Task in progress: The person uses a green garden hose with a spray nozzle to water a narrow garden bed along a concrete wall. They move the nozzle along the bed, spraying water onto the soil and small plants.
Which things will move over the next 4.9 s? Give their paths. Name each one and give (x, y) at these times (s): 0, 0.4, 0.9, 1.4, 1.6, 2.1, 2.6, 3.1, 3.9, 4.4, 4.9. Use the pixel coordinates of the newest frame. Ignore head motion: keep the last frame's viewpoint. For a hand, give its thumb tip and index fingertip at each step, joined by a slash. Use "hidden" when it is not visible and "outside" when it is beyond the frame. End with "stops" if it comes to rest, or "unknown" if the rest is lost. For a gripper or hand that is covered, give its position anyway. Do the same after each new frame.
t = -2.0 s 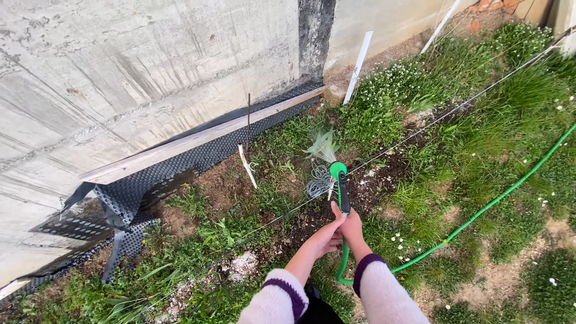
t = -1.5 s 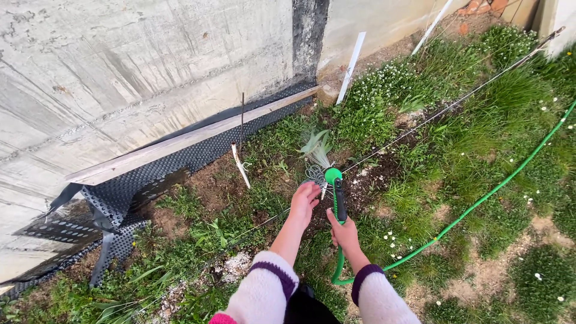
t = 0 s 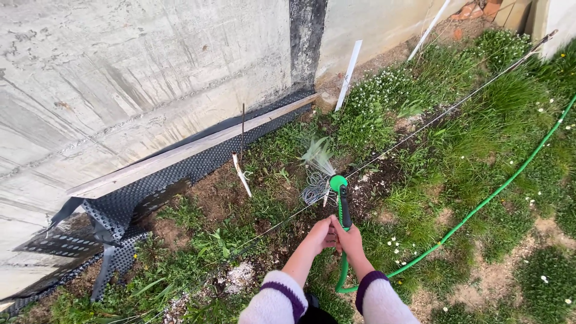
green garden hose with spray nozzle: (343, 200) (345, 196) (341, 200) (333, 207) (334, 208) (347, 205) (352, 205) (338, 205) (343, 205) (352, 201) (338, 204)
left hand: (334, 216)/(335, 219) (340, 222)/(345, 239) (338, 225)/(343, 246) (334, 231)/(339, 251) (335, 232)/(340, 252) (347, 232)/(351, 251) (351, 231)/(355, 250) unknown
right hand: (333, 218)/(337, 231) (333, 214)/(338, 228) (328, 218)/(335, 232) (322, 224)/(328, 236) (323, 225)/(328, 235) (336, 222)/(342, 236) (340, 221)/(346, 234) (327, 222)/(334, 235) (332, 222)/(339, 235) (339, 218)/(347, 232) (327, 220)/(334, 233)

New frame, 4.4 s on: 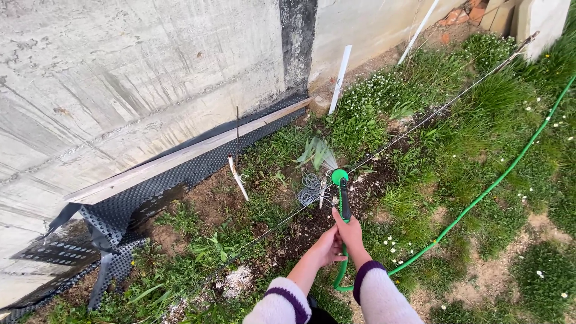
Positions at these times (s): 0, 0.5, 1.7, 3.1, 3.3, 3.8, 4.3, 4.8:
green garden hose with spray nozzle: (344, 193) (330, 197) (339, 197) (312, 204) (315, 203) (330, 196) (334, 195) (320, 202)
right hand: (332, 210)/(340, 224) (320, 213)/(328, 226) (328, 214)/(334, 227) (303, 223)/(311, 235) (305, 221)/(313, 234) (317, 214)/(326, 227) (322, 214)/(329, 227) (310, 220)/(318, 232)

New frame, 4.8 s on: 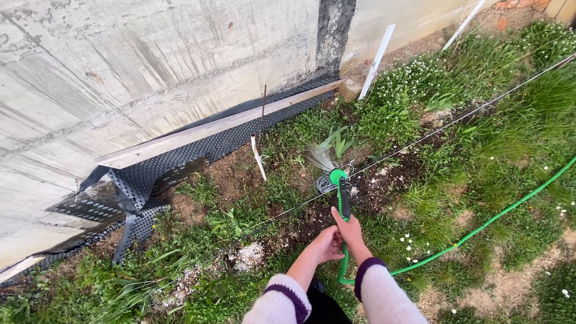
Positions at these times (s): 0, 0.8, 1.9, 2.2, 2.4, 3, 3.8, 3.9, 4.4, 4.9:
green garden hose with spray nozzle: (342, 193) (335, 195) (344, 186) (334, 187) (345, 181) (470, 164) outside outside outside (561, 101)
left hand: (341, 234)/(342, 239) (336, 235)/(337, 240) (362, 260)/(359, 254) (352, 263)/(352, 263) (353, 263)/(355, 257) (429, 244)/(426, 244) (528, 212)/(520, 203) (527, 208)/(520, 200) (496, 168)/(502, 159) (483, 170)/(486, 164)
right hand: (330, 210)/(336, 223) (321, 213)/(329, 226) (335, 203)/(341, 214) (324, 204)/(332, 213) (333, 196)/(341, 206) (455, 174)/(455, 188) outside/(573, 151) outside/(575, 148) (567, 108)/(554, 125) (551, 102)/(541, 119)

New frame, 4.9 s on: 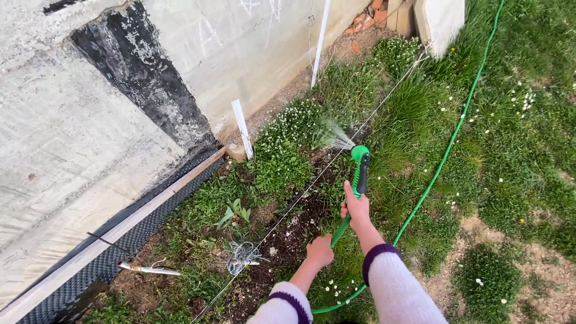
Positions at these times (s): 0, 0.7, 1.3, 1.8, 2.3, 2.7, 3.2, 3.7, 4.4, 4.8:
green garden hose with spray nozzle: (360, 170) (392, 167) (419, 165) (420, 168) (418, 173) (420, 174) (432, 152) (448, 134) (431, 145) (430, 147)
left hand: (326, 250)/(330, 238) (369, 243)/(370, 238) (404, 249)/(402, 236) (413, 250)/(410, 241) (432, 237)/(422, 231) (424, 229)/(425, 231) (441, 194)/(438, 205) (464, 175)/(459, 187) (456, 182)/(453, 195) (452, 185)/(449, 198)
right hand: (345, 182)/(346, 197) (386, 179)/(391, 193) (418, 179)/(423, 192) (419, 183)/(424, 196) (408, 190)/(410, 204) (411, 189)/(412, 203) (423, 167)/(425, 180) (440, 150)/(442, 164) (422, 161)/(426, 175) (421, 164)/(425, 177)

